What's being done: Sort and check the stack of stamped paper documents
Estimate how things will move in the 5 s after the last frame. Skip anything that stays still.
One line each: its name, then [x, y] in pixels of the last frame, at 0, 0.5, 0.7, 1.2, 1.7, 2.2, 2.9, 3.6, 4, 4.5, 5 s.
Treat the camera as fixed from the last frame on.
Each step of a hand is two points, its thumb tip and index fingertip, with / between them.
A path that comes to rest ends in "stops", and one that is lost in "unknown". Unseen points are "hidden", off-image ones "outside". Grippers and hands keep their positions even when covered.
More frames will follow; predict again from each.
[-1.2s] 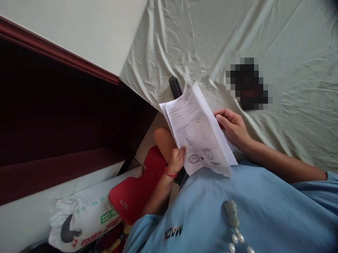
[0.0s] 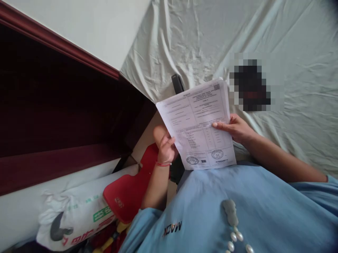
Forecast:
stack of stamped white paper documents: [199, 126] [202, 129] [199, 130] [197, 101] [205, 90] [204, 118] [204, 130] [206, 129] [204, 129] [205, 129] [211, 127]
left hand: [175, 137]/[177, 130] [188, 134]/[183, 122] [179, 130]/[179, 120] [171, 127]/[169, 112] [182, 123]/[176, 108] [188, 126]/[191, 119] [178, 120]/[185, 119] [179, 121]/[187, 121] [185, 127]/[186, 118] [191, 127]/[188, 118] [182, 114]/[180, 121]
right hand: [213, 126]/[208, 123] [215, 127]/[206, 122] [213, 125]/[207, 123] [214, 116]/[211, 104] [213, 107]/[213, 95] [217, 113]/[215, 114] [214, 105]/[216, 110] [218, 97]/[220, 103] [216, 104]/[213, 106] [215, 100]/[214, 105] [213, 98]/[214, 101]

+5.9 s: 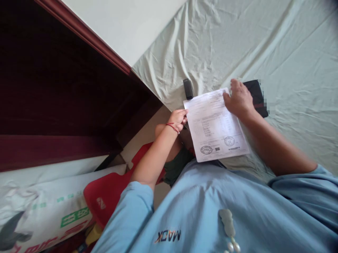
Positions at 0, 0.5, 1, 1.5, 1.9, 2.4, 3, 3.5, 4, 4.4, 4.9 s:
left hand: [190, 111]/[187, 113] [191, 110]/[189, 114] [189, 111]/[186, 115] [189, 111]/[187, 115] [188, 111]/[189, 115] [188, 112]/[187, 115] [187, 112]/[188, 115] [191, 127]/[189, 132] [196, 135]/[192, 139] [198, 147]/[195, 151] [181, 170]/[181, 171]
right hand: [224, 92]/[227, 81] [201, 103]/[185, 92] [199, 102]/[185, 97] [199, 101]/[185, 97] [206, 106]/[196, 106] [230, 135]/[221, 133] [220, 137]/[210, 136] stops

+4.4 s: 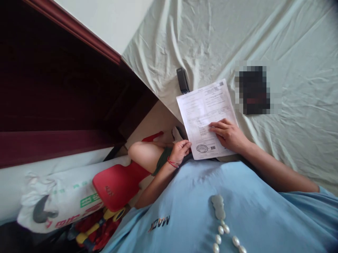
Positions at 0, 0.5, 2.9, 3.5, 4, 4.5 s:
left hand: [194, 143]/[192, 146] [179, 163]/[180, 163] unknown

